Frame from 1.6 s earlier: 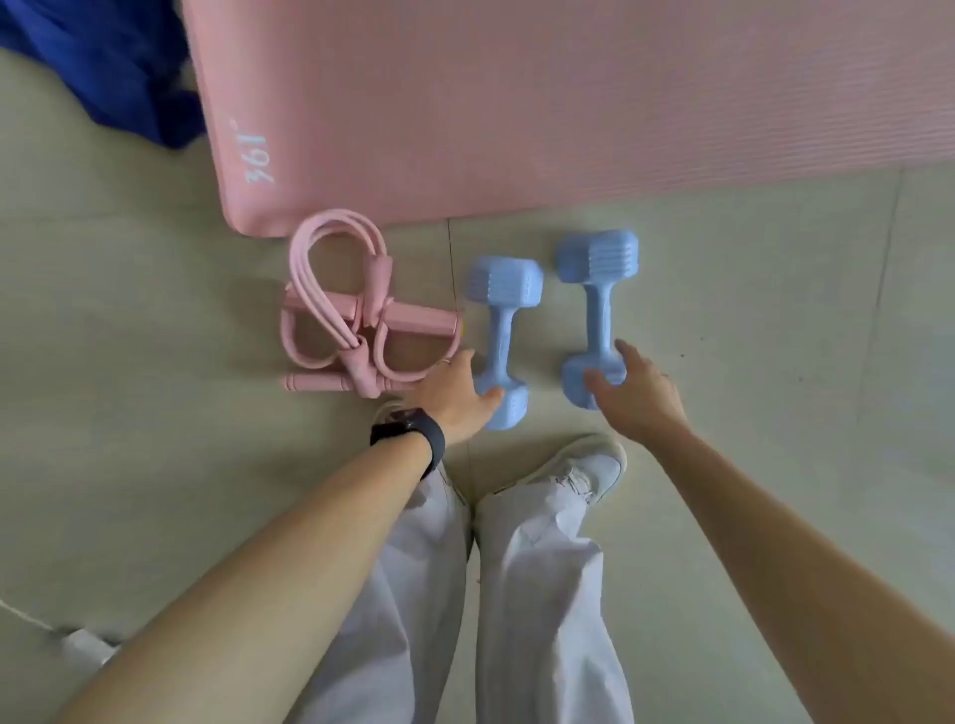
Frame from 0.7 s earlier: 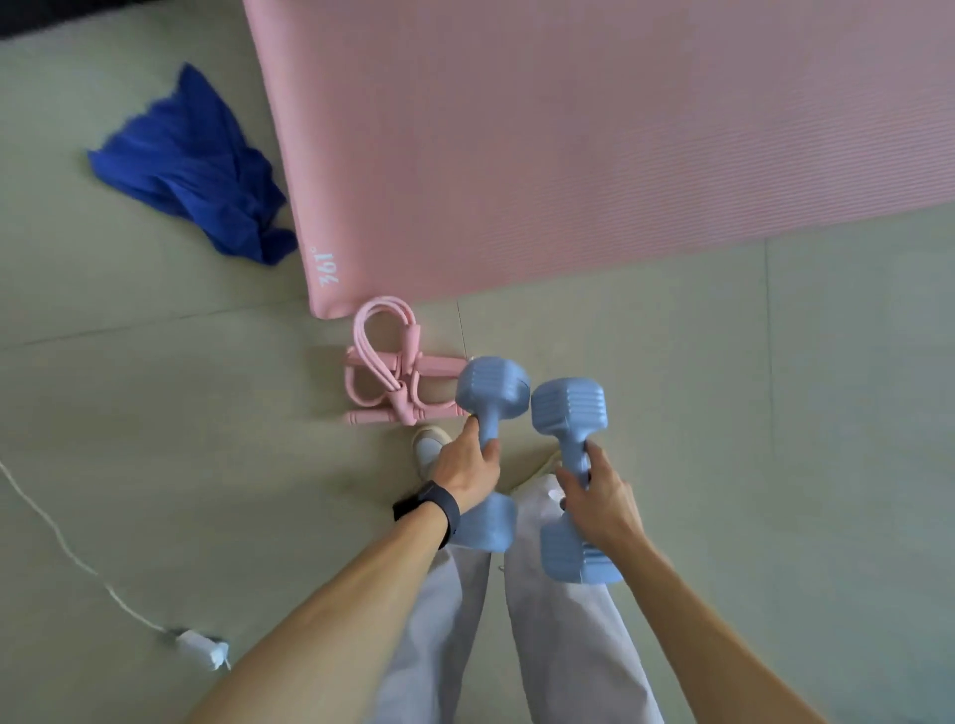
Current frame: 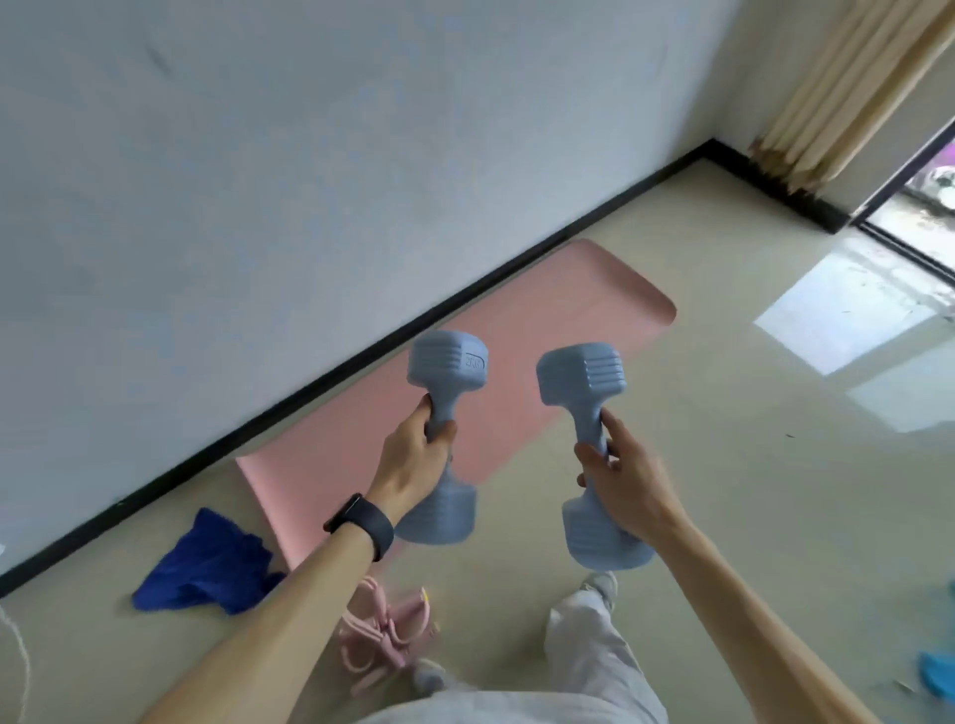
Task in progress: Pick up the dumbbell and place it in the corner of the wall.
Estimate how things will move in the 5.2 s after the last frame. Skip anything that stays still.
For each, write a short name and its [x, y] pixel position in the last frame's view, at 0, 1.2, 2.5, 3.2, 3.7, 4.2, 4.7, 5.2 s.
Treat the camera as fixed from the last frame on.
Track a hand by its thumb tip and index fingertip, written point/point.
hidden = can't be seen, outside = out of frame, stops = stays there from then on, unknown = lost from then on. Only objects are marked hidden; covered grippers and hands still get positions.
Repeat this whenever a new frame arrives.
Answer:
light blue dumbbell: [440, 433] outside [936, 50] [823, 189] [809, 217] [794, 222] [817, 205] [817, 205]
light blue dumbbell: [594, 452] outside outside [862, 211] [832, 231] [819, 229] [831, 219] [831, 219]
left hand: [449, 425]/[452, 430] outside [936, 54]/[937, 52] [820, 194]/[819, 192] [811, 217]/[807, 220] [799, 221]/[793, 220] [831, 189]/[825, 189] [922, 39]/[912, 41]
right hand: [583, 446]/[579, 422] outside outside [857, 215]/[856, 218] [829, 231]/[827, 233] [818, 226]/[817, 228] [857, 197]/[849, 203] outside

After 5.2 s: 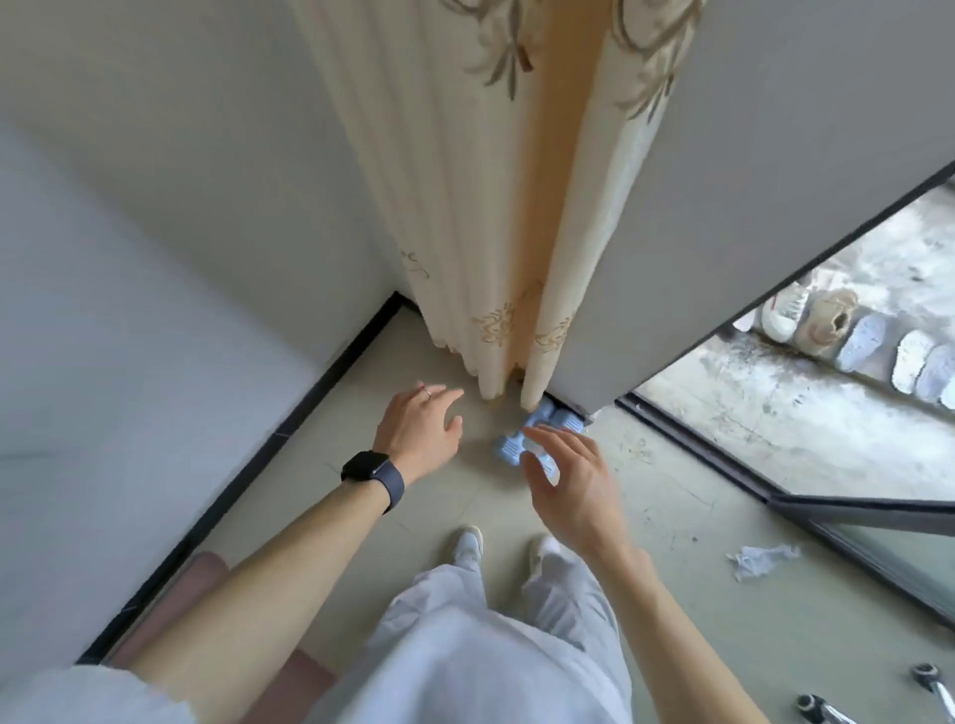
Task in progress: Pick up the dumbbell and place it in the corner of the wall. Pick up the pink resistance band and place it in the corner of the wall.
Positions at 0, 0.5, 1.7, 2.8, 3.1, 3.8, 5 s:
left hand: [454, 417]/[456, 390] outside/[188, 671] unknown
right hand: [528, 458]/[523, 434] [325, 624]/[289, 567] unknown

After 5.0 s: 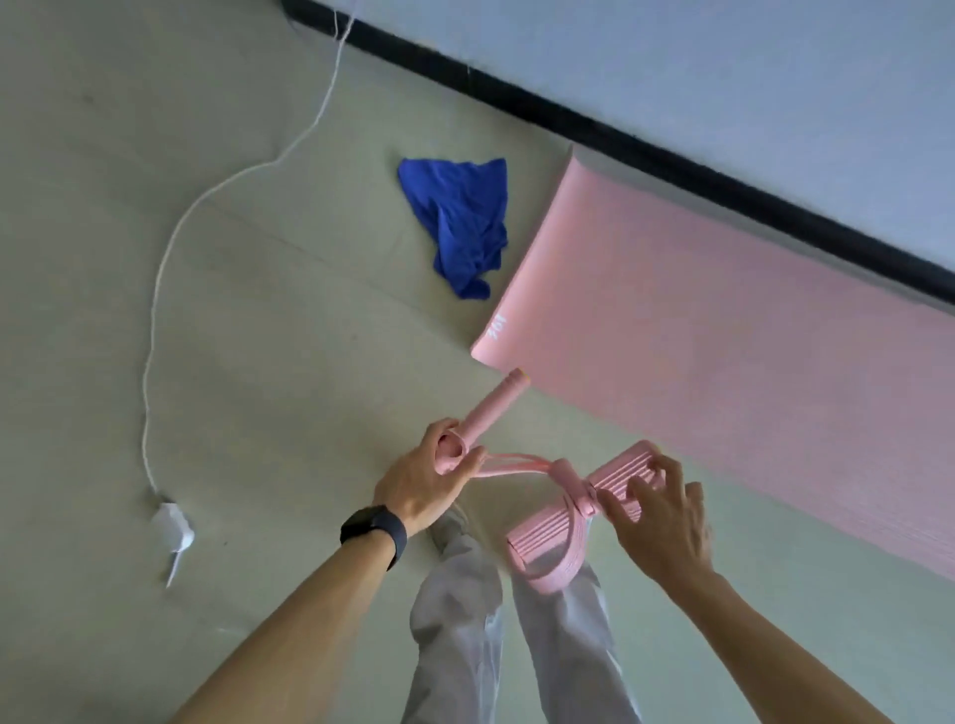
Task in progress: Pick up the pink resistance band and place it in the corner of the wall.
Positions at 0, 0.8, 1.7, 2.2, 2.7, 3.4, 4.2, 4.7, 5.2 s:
pink resistance band: [549, 478] outside outside hidden hidden hidden outside outside outside
right hand: [600, 494]/[624, 494] outside unknown

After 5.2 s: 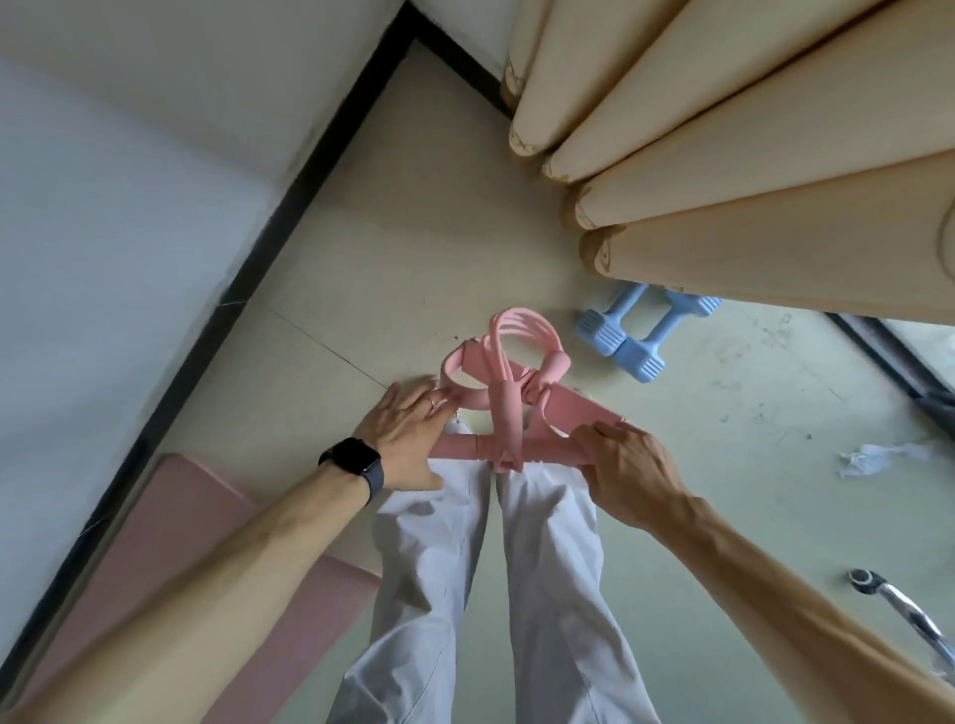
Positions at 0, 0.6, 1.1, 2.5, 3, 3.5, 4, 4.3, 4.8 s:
pink resistance band: [510, 400] [525, 305] [526, 271] [535, 260] [557, 253] [558, 252] [556, 252] [569, 256] [567, 254]
left hand: [435, 478]/[453, 400] [458, 323]/[468, 309] [460, 283]/[479, 272] [477, 261]/[483, 258] [511, 254]/[512, 256] [499, 266]/[509, 248] [497, 264]/[509, 261] [524, 253]/[536, 242] [491, 252]/[488, 227]
right hand: [591, 467]/[587, 457] [572, 365]/[570, 351] [536, 330]/[543, 325] [517, 313]/[524, 309] [550, 306]/[556, 300] [549, 297]/[567, 293] [557, 302]/[568, 299] [559, 308]/[571, 298] [572, 292]/[556, 311]

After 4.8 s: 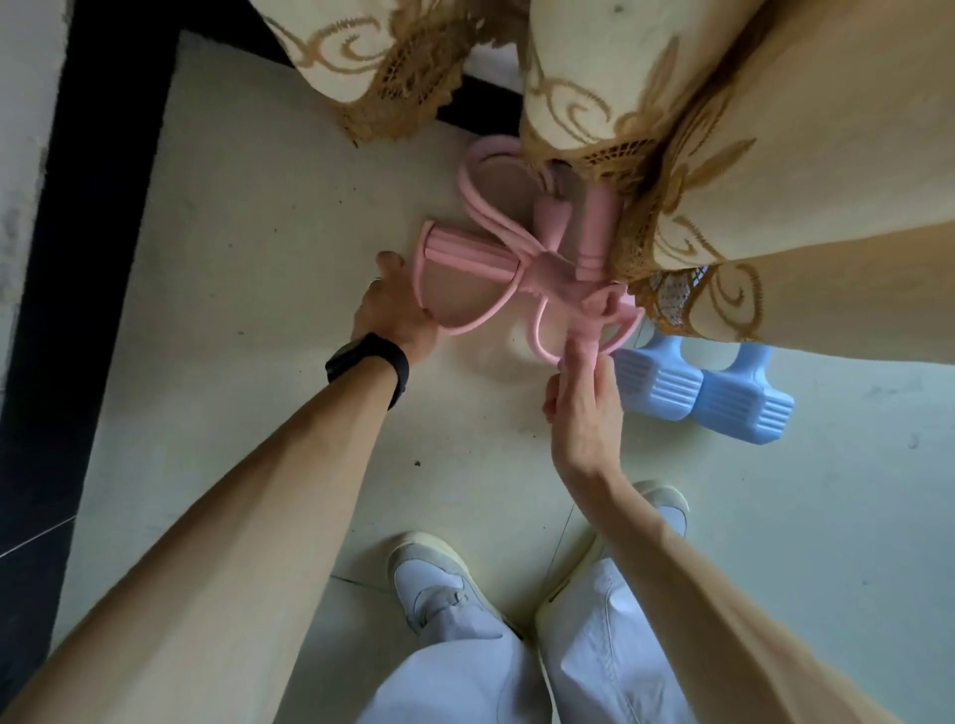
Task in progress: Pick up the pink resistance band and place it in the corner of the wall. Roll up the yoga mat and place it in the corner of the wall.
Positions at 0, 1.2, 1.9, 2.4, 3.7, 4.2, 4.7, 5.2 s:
pink resistance band: [540, 269] [516, 295] [505, 317] [505, 317] hidden hidden hidden hidden
left hand: [417, 312]/[399, 272] [437, 361]/[437, 325] [375, 411]/[399, 339] unknown
right hand: [578, 336]/[561, 380] [552, 329]/[575, 331] [577, 453]/[566, 387] unknown

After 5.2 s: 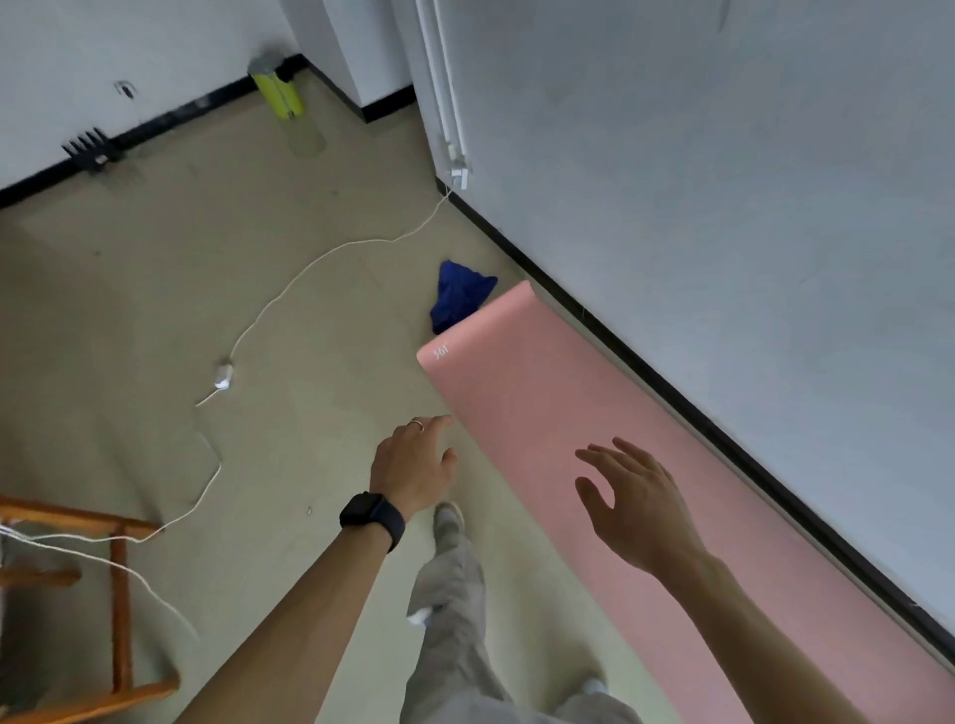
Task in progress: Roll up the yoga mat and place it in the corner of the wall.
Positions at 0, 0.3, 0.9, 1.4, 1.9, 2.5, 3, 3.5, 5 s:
pink yoga mat: [657, 493] [657, 493] [657, 493] [502, 356] [492, 360] [496, 360] [505, 360] [513, 366] [559, 426]
left hand: [448, 448]/[449, 416] [446, 349]/[448, 331] [461, 338]/[463, 324] [469, 322]/[470, 320] [470, 343]/[470, 332] [481, 324]/[480, 324] [496, 341]/[492, 333] [498, 347]/[497, 332] [537, 404]/[536, 383]
right hand: [580, 478]/[577, 449] [537, 367]/[542, 358] [486, 334]/[491, 329] [478, 322]/[485, 313] [479, 319]/[494, 325] [487, 327]/[489, 325] [497, 337]/[499, 323] [510, 332]/[515, 325] [561, 403]/[549, 375]

